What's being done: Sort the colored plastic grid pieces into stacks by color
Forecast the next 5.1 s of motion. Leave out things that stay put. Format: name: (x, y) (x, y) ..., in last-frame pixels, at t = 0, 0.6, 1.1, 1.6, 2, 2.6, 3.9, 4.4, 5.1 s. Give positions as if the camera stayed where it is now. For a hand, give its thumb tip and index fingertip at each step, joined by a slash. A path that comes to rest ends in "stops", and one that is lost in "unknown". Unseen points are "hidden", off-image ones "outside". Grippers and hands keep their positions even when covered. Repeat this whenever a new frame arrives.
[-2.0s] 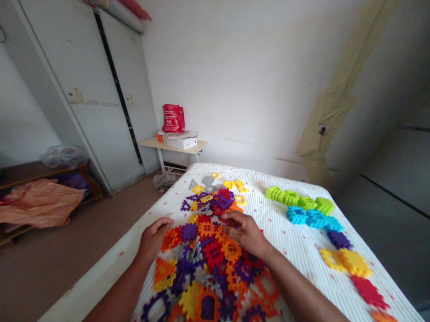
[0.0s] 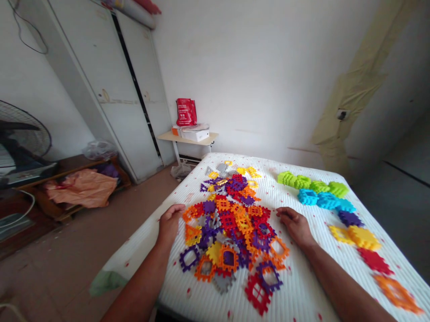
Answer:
orange square grid piece: (191, 213) (191, 213) (214, 213) (246, 214) (258, 215) (265, 219) (326, 254) (399, 288) (393, 289)
left hand: (182, 210)/(184, 207) (192, 220)/(190, 211) unknown
right hand: (280, 216)/(277, 212) (288, 220)/(285, 216) (288, 221)/(283, 217) (292, 225)/(286, 220) (293, 223)/(288, 220) (266, 231)/(268, 214) (327, 262)/(332, 254) (397, 296)/(402, 289) (362, 280)/(365, 266)

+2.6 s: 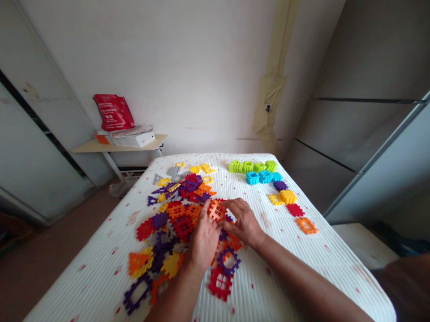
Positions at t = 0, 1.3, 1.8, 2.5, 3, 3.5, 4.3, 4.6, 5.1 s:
orange square grid piece: (216, 211) (268, 220) (307, 223) (303, 226) stops
right hand: (219, 222)/(219, 205) (269, 226)/(272, 218) (307, 229)/(309, 222) (288, 229)/(289, 218) (252, 233)/(250, 230) stops

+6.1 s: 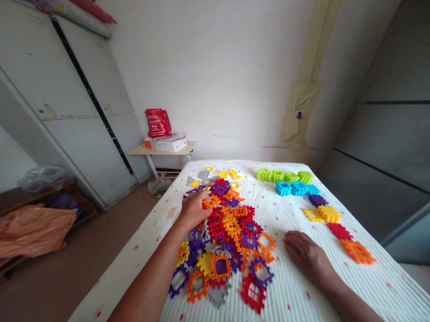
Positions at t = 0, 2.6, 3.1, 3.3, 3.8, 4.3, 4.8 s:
orange square grid piece: (212, 202) (361, 248) (358, 246) (356, 247) (358, 247) (363, 249) (363, 249)
right hand: (288, 246)/(284, 245) (358, 251)/(367, 246) (354, 249)/(364, 244) (352, 249)/(364, 240) (353, 249)/(363, 240) (347, 245)/(361, 226) (346, 246)/(352, 231)

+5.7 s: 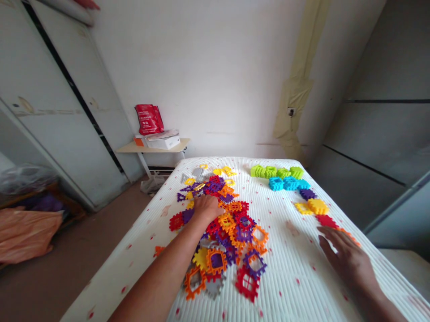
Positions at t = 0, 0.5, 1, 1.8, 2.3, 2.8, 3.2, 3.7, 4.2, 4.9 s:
orange square grid piece: hidden (222, 205) (233, 207) (309, 217) (347, 234) (344, 235) (342, 235) (346, 237) stops
left hand: (222, 210)/(215, 207) (215, 205)/(216, 207) (228, 215)/(225, 219) (212, 223)/(212, 219) unknown
right hand: (322, 240)/(318, 230) (321, 239)/(316, 231) (293, 231)/(289, 225) (303, 224)/(307, 205) (342, 235)/(351, 230) (338, 236)/(348, 232) (337, 237)/(345, 233) (341, 231)/(354, 220) (337, 232)/(341, 219) (281, 232)/(284, 217)

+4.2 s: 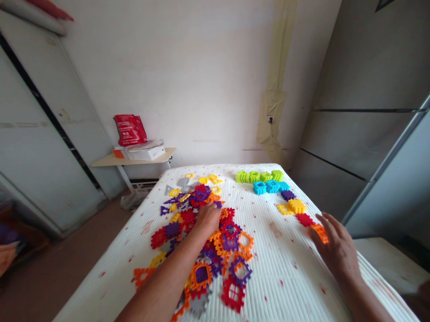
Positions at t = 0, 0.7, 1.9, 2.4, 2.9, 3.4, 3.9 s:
orange square window piece: hidden (226, 217) (323, 229) (322, 230) (320, 232) stops
right hand: (312, 230)/(315, 216) (263, 236)/(265, 221) (321, 231)/(325, 221) (320, 235)/(324, 228) (318, 236)/(323, 230) (314, 233)/(317, 220) (313, 235)/(313, 225)

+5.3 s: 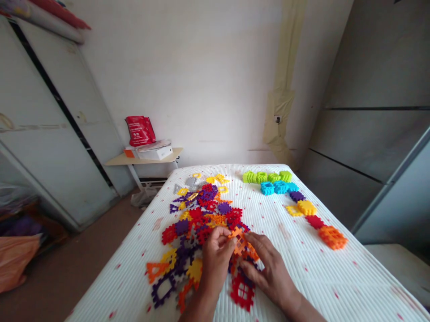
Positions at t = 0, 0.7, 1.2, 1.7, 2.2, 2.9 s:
orange square grid piece: (238, 238) (324, 228) (334, 232) (334, 233) stops
right hand: (245, 262)/(243, 238) (317, 231)/(320, 221) (338, 240)/(341, 231) (330, 237)/(340, 226) (326, 237)/(334, 231) (324, 237)/(331, 222)

